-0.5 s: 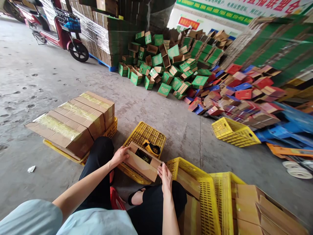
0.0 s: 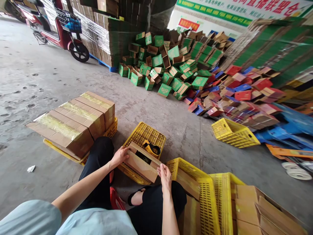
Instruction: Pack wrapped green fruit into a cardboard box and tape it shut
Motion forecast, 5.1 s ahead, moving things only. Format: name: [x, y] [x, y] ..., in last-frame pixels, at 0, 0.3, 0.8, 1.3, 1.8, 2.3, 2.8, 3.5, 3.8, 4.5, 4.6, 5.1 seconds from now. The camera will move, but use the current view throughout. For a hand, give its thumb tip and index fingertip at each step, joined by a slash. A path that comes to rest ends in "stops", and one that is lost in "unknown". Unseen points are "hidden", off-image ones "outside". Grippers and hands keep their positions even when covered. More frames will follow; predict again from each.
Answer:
left hand: [127, 156]/[130, 148] [128, 155]/[130, 149] [131, 147]/[127, 153] [130, 147]/[130, 147] [129, 147]/[130, 146] [131, 150]/[131, 146] [130, 150]/[130, 146] stops
right hand: [161, 164]/[160, 164] [160, 163]/[160, 164] [160, 163]/[160, 164] [159, 164]/[159, 165] [157, 168]/[158, 165] [157, 169]/[158, 166] [157, 168]/[158, 166] [159, 169]/[158, 168] stops

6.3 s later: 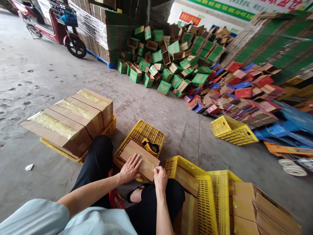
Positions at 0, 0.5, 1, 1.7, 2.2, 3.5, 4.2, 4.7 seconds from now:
left hand: [140, 176]/[142, 160] [138, 171]/[142, 159] [139, 169]/[142, 158] [140, 171]/[142, 157] [141, 171]/[142, 155] unknown
right hand: [156, 169]/[155, 168] [142, 174]/[146, 155] [141, 171]/[146, 154] stops

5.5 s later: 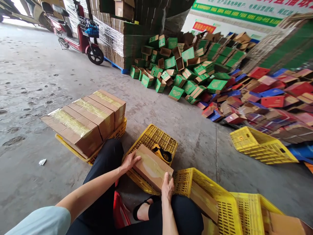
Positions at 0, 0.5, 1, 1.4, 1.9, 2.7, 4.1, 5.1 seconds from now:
right hand: [168, 171]/[166, 175] [168, 173]/[168, 175] [168, 173]/[171, 176] [150, 178]/[161, 162] [150, 181]/[157, 159] [150, 179]/[157, 159] [160, 178]/[165, 173] [159, 178]/[164, 173]

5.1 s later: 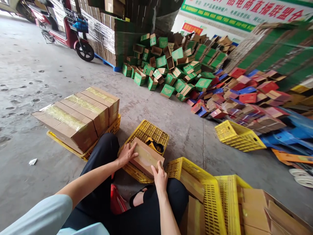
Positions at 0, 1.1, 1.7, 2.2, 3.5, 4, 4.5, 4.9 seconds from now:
small brown cardboard box: [145, 158] [144, 155] [146, 154] [147, 154] [141, 153] stops
yellow tape dispenser: [155, 146] [155, 146] [155, 146] [153, 143] [149, 148] [151, 149] stops
left hand: [138, 153]/[136, 143] [142, 166]/[143, 149] [143, 166]/[143, 148] [144, 165]/[143, 147] [137, 150]/[140, 147] [135, 148]/[139, 149] [145, 146]/[148, 145] [142, 146]/[144, 145]
right hand: [153, 165]/[158, 161] [145, 165]/[153, 151] [146, 163]/[151, 148] [152, 145]/[155, 145] [149, 146]/[151, 151] [152, 147]/[154, 152] [153, 148]/[155, 153] [154, 149]/[154, 153]

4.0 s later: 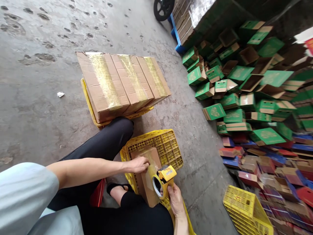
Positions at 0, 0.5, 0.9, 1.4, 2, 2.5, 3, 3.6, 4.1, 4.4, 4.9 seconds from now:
yellow tape dispenser: [163, 181] [164, 183] [163, 184] [164, 182] [161, 180] [159, 180] [159, 180] [160, 179] [162, 187] [159, 180] [158, 178]
left hand: [147, 164]/[149, 167] [159, 169]/[162, 170] [156, 168]/[158, 168] [156, 163]/[157, 163] [156, 159]/[156, 160] [152, 160]/[153, 158] [155, 160]/[154, 160] [155, 160]/[153, 159] [150, 143]/[149, 144] [145, 137]/[145, 138] [142, 137]/[142, 138]
right hand: [168, 184]/[164, 186] [168, 186]/[164, 186] [168, 188]/[163, 186] [169, 185]/[164, 185] [163, 179]/[161, 184] [161, 178]/[159, 183] [162, 179]/[159, 183] [162, 179]/[160, 185] [163, 183]/[162, 190] [159, 176]/[159, 184] [159, 174]/[158, 182]

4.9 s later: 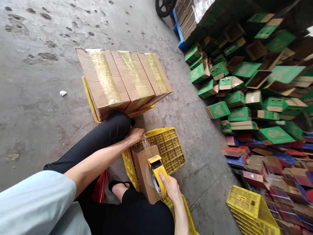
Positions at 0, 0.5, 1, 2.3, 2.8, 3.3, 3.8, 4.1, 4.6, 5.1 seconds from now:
small brown cardboard box: [149, 174] [149, 174] [149, 174] [154, 179] [155, 181] [158, 182] [159, 183] [158, 184] [161, 188] [162, 189]
yellow tape dispenser: [159, 176] [159, 176] [159, 177] [160, 181] [161, 186] [161, 186] [164, 193] [163, 194] [164, 196] [164, 200]
left hand: [143, 134]/[143, 136] [143, 142]/[143, 142] [143, 146]/[143, 140] [151, 160]/[157, 149] [149, 163]/[158, 152] [148, 179]/[160, 164] [150, 185]/[160, 164] [148, 190]/[160, 167] [147, 193]/[162, 172] [147, 195]/[162, 177]
right hand: [160, 172]/[159, 180] [160, 172]/[159, 181] [161, 175]/[159, 182] [162, 179]/[160, 186] [163, 183]/[163, 192] [163, 182]/[161, 191] [165, 188]/[164, 198] [164, 188]/[163, 199] [165, 194]/[165, 203] [164, 198]/[166, 205]

